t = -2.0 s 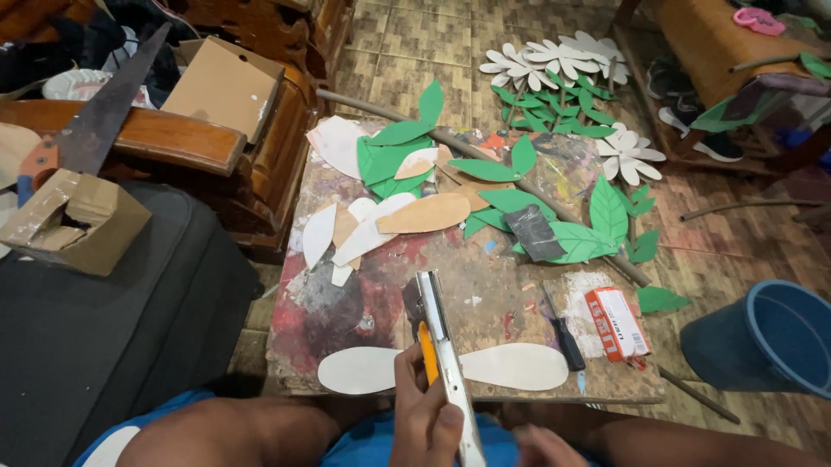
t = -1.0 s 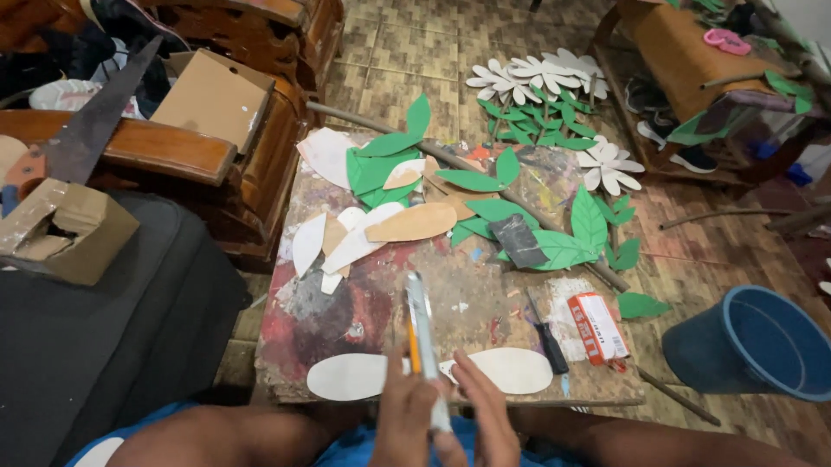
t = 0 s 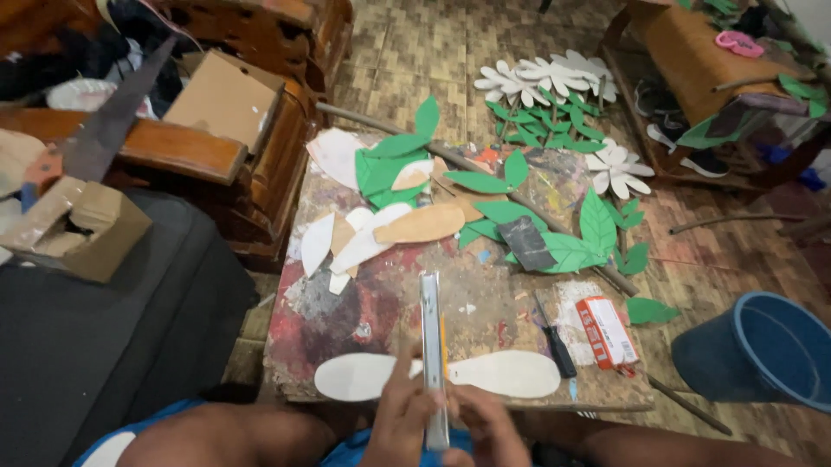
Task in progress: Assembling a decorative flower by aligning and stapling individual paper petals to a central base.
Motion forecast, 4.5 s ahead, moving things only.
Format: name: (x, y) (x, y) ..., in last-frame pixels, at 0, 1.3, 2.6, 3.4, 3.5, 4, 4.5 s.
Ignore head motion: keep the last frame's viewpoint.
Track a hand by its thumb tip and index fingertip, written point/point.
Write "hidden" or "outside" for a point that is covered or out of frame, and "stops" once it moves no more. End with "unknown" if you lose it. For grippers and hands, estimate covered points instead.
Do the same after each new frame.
metal staple gun with orange trim: (434, 344) (561, 393) (527, 392) stops
left hand: (442, 389)/(444, 396) (415, 384)/(423, 366) (445, 383)/(450, 368) (446, 379)/(449, 368) (446, 380)/(448, 368) (442, 386)/(436, 353) (445, 379)/(447, 368)
right hand: (450, 426)/(460, 380) (553, 408)/(569, 388) (525, 416)/(539, 392) (526, 420)/(538, 395) (525, 420)/(538, 395) (522, 419)/(534, 395) (519, 419)/(531, 414)

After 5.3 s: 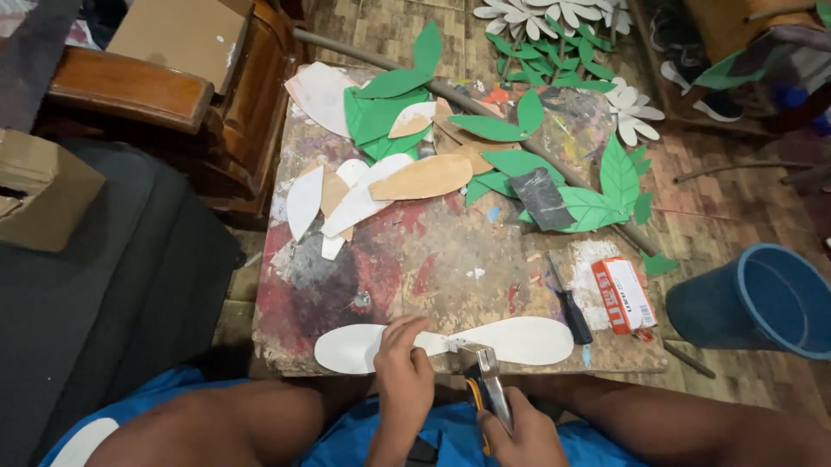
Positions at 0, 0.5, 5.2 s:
left hand: (413, 345)/(431, 321) (401, 350)/(420, 332) (457, 362)/(448, 328)

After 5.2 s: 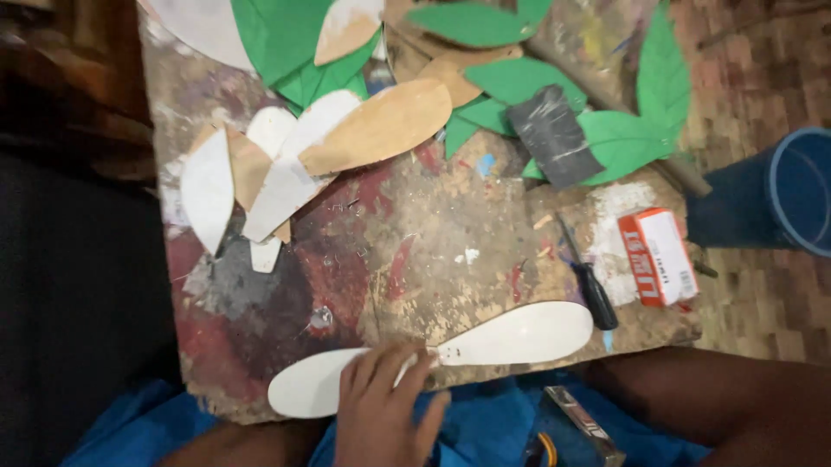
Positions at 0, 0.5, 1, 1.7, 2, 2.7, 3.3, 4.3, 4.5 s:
metal staple gun with orange trim: hidden hidden (574, 447) outside (591, 465) (563, 403) outside stops
joined pair of white paper petals: (439, 355) (457, 359) (449, 366) (451, 361) (453, 366) (418, 393) (508, 440) outside outside
left hand: (448, 396)/(433, 355) (453, 373)/(451, 350) (457, 379)/(443, 354) (485, 407)/(443, 351) (488, 403)/(441, 357) (422, 379)/(405, 416) (511, 466)/(493, 456) outside outside

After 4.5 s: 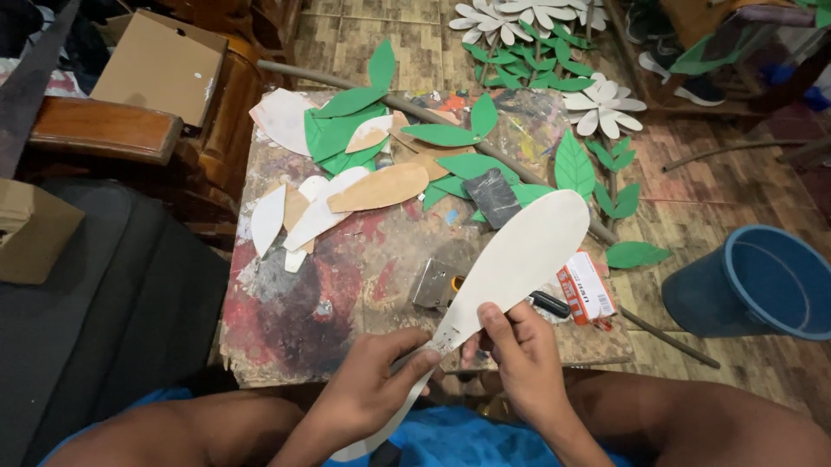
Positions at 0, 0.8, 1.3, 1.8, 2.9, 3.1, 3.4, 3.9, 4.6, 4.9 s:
metal staple gun with orange trim: (445, 287) (445, 287) (445, 287) (445, 287) (445, 287) (445, 287) (445, 287) (480, 296) stops
joined pair of white paper petals: (439, 342) (439, 344) (439, 343) (436, 345) (429, 351) (427, 347) (441, 337) (418, 311) (417, 314) (416, 322)
left hand: (440, 348)/(435, 370) (439, 351)/(443, 354) (441, 350)/(445, 351) (442, 357)/(442, 343) (434, 370)/(448, 362) (439, 357)/(446, 336) (437, 339)/(446, 331) (407, 309)/(420, 298) (411, 312)/(422, 303) (411, 319)/(421, 312)
right hand: (486, 307)/(472, 324) (486, 312)/(470, 328) (476, 318)/(464, 326) (475, 325)/(478, 311) (493, 320)/(486, 298) (506, 328)/(494, 274) (497, 313)/(484, 300) (455, 340)/(476, 297) (443, 318)/(471, 287) (445, 321)/(472, 287)

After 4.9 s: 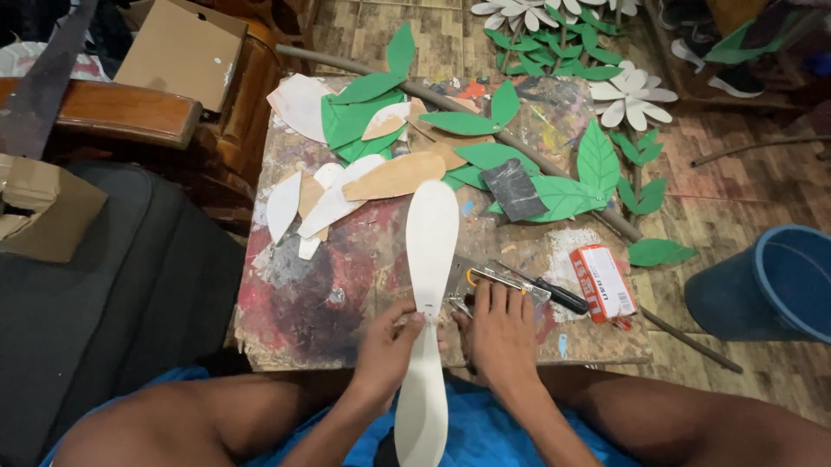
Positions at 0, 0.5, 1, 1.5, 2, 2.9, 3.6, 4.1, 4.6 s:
metal staple gun with orange trim: (491, 285) (513, 285) (512, 283) (497, 281) stops
joined pair of white paper petals: (427, 314) (346, 208) (331, 136) (326, 139) stops
single white paper petal: (332, 201) (332, 201) (332, 201) (337, 174) (183, 175) (315, 324) (325, 331) (306, 332) (303, 334)
tan paper petal with pale pink reverse: (396, 175) (396, 175) (396, 175) (396, 175) (378, 174) (450, 298) (437, 331) (448, 336) (431, 340)
left hand: (422, 311)/(432, 305) (342, 212)/(348, 208) (330, 131)/(333, 127) (351, 213)/(344, 180) (188, 202)/(208, 201) (344, 332)/(336, 323) (367, 359)/(375, 324) (355, 351)/(357, 316) (349, 350)/(359, 321)
right hand: (456, 314)/(486, 281) (511, 317)/(527, 296) (507, 327)/(523, 304) (435, 241)/(447, 225) (414, 184)/(417, 182) (483, 299)/(490, 310) (449, 360)/(446, 310) (466, 316)/(459, 339) (449, 368)/(441, 327)

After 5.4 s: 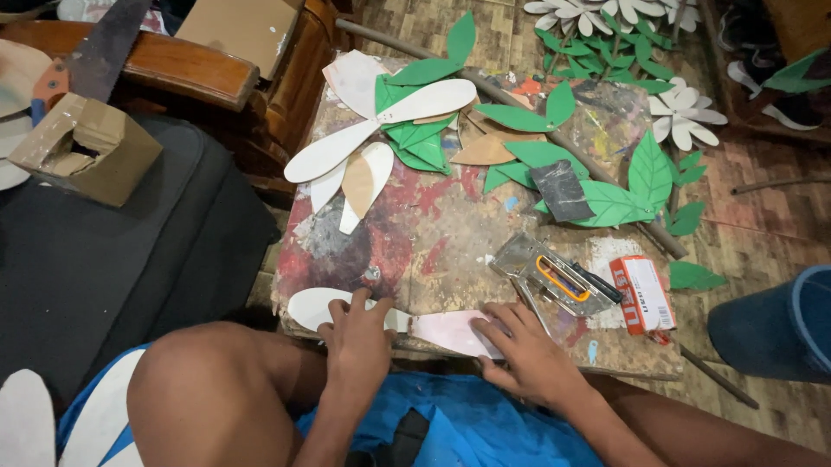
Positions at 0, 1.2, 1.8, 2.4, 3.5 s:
metal staple gun with orange trim: (553, 279) (553, 279) (553, 279) (543, 272) (525, 270)
left hand: (384, 330)/(390, 306) (377, 331)/(405, 306) (389, 325)/(405, 308) stops
right hand: (479, 361)/(474, 322) (483, 352)/(476, 321) (482, 352)/(474, 321) (522, 308)/(546, 273) (538, 296)/(553, 279)

